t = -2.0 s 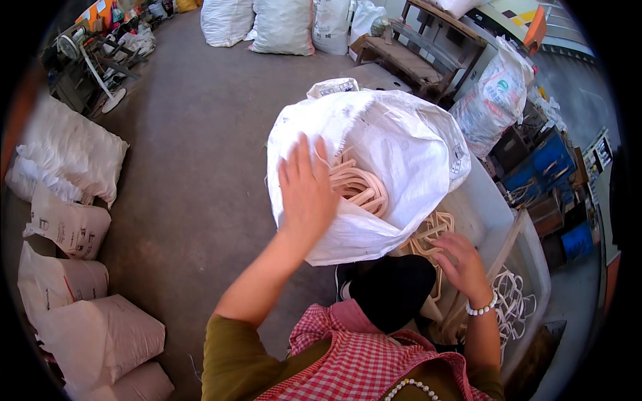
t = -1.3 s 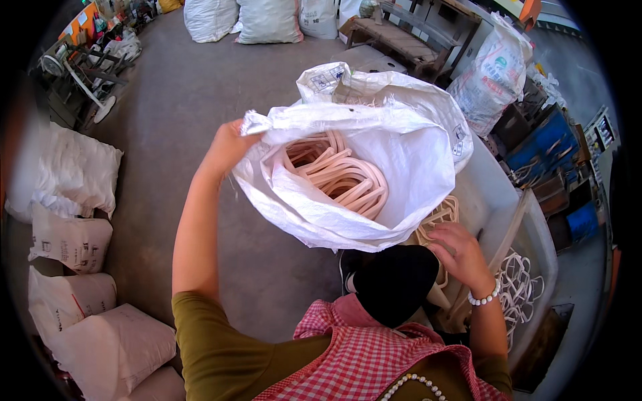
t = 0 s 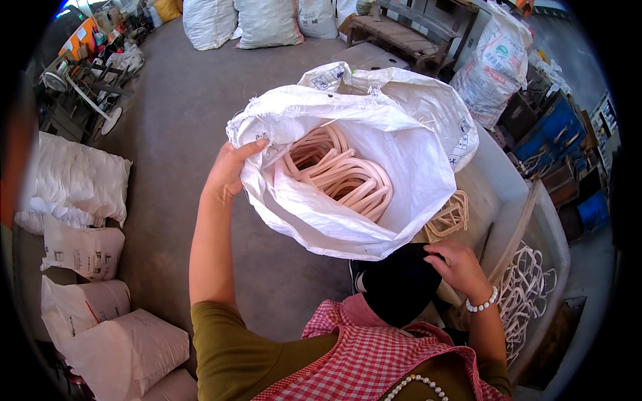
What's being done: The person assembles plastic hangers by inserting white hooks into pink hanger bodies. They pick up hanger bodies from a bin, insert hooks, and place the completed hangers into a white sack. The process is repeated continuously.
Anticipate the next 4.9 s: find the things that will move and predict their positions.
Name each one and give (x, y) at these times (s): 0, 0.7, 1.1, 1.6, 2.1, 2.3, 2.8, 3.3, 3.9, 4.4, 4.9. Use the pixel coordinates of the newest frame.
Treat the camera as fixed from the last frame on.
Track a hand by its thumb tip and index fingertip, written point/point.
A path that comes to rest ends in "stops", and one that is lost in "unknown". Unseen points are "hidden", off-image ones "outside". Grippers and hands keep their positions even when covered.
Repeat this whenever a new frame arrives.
white woven sack of pink hanger parts: (343, 172) (342, 174) (338, 176) (326, 159) (345, 166) (345, 166) (345, 166) (312, 164) (320, 168) stops
left hand: (263, 142)/(264, 128) (221, 145)/(258, 135) (210, 180)/(260, 142) (212, 101)/(209, 100) (96, 297)/(114, 194) (128, 233)/(126, 164) (282, 137)/(277, 136) (237, 68)/(235, 68) (233, 56)/(255, 21) (460, 274)/(465, 268) (476, 257)/(478, 253)
right hand: (431, 260)/(431, 250) (433, 260)/(434, 251) (431, 261)/(433, 250) (433, 262)/(435, 252) (443, 266)/(444, 256) (445, 271)/(445, 261) (468, 280)/(468, 274) (453, 284)/(455, 278) (458, 281)/(459, 276) (445, 272)/(446, 269) (396, 232)/(398, 233)

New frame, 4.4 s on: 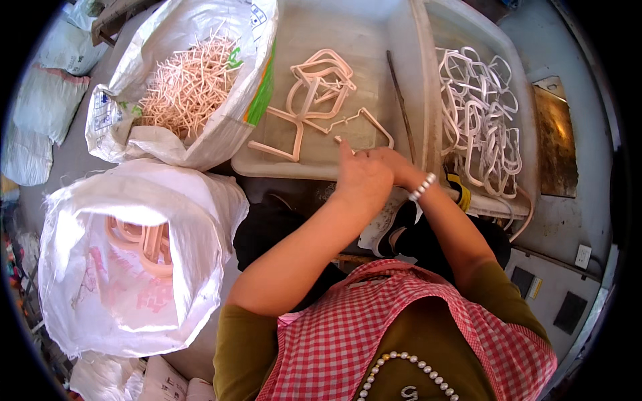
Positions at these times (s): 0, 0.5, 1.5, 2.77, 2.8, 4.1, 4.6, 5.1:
stack of pink U-shaped hanger parts: (281, 135) (281, 133) (267, 64) (351, 123) (352, 124) (272, 84) (336, 123) (360, 122)
pink U-shaped hanger molding: (321, 75) (321, 75) (321, 75) (321, 75) (321, 75) (387, 94) (437, 47) (454, 71)
thin pale plastic sprue: hidden hidden hidden hidden hidden (321, 46) (374, 54) (402, 51)
left hand: (375, 175)/(376, 162) (381, 142)/(380, 134) (294, 60)/(296, 66) (372, 126)/(370, 100) (370, 125)/(367, 99) (295, 82)/(294, 77) (366, 122)/(364, 121) (385, 126)/(381, 122)
right hand: (362, 170)/(360, 163) (283, 160)/(288, 153) (303, 100)/(299, 102) (356, 132)/(342, 117) (353, 133)/(339, 120) (394, 94)/(392, 111) (395, 57)/(404, 59) (422, 76)/(427, 83)

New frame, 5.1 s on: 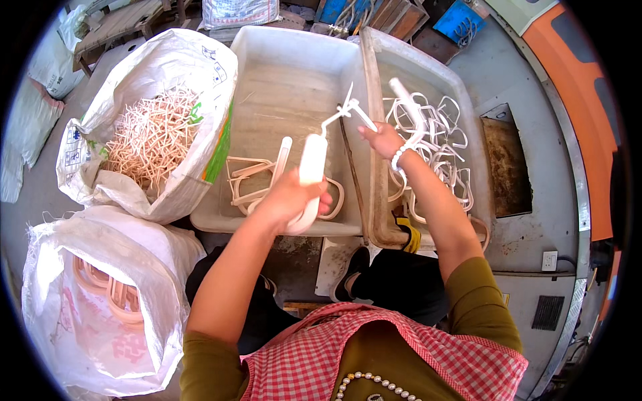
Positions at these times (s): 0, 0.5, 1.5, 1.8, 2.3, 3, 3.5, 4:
stack of pink U-shaped hanger parts: (301, 185) (303, 186) (313, 185) (315, 196) (294, 176) (215, 137) (252, 162) (271, 161)
pink U-shaped hanger molding: (396, 120) (434, 124) hidden hidden hidden hidden hidden hidden
pink U-shaped hanger molding: (251, 182) (251, 182) (251, 182) (251, 182) (251, 182) (261, 192) (301, 141) (329, 136)
thin pale plastic sprue: (343, 110) (323, 126) (331, 108) (316, 149) (400, 192) hidden hidden hidden
thin pale plastic sprue: hidden hidden hidden hidden hidden hidden (302, 102) (315, 92)
left hand: (326, 186)/(323, 182) (328, 186)/(328, 186) (326, 197)/(322, 184) (326, 216)/(323, 198) (306, 174)/(301, 175) (224, 122)/(225, 125) (266, 145)/(266, 146) (289, 150)/(287, 142)
right hand: (364, 131)/(369, 137) (406, 113)/(409, 122) (356, 97)/(333, 102) (325, 134)/(307, 144) (327, 175)/(326, 170) (268, 207)/(268, 198) (317, 142)/(315, 147) (369, 122)/(379, 115)

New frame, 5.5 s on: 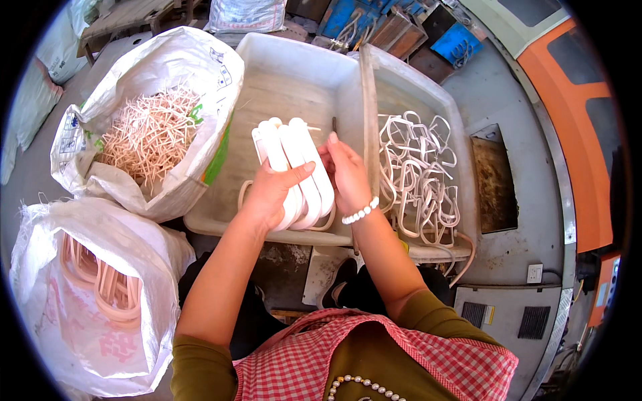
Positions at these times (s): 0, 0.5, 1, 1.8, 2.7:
stack of pink U-shaped hanger parts: (293, 172) (292, 176) (278, 182) (236, 147) (261, 168)
pink U-shaped hanger molding: (319, 219) (319, 219) (319, 219) (300, 211) (307, 165)
thin pale plastic sprue: hidden (337, 98) (359, 138) hidden hidden
left hand: (313, 164)/(307, 146) (325, 183)/(315, 167) (302, 164)/(290, 149) (254, 131)/(243, 124) (279, 151)/(273, 146)
right hand: (332, 137)/(315, 147) (341, 116)/(339, 106) (313, 143)/(308, 140) (312, 217)/(314, 208) (324, 158)/(319, 157)

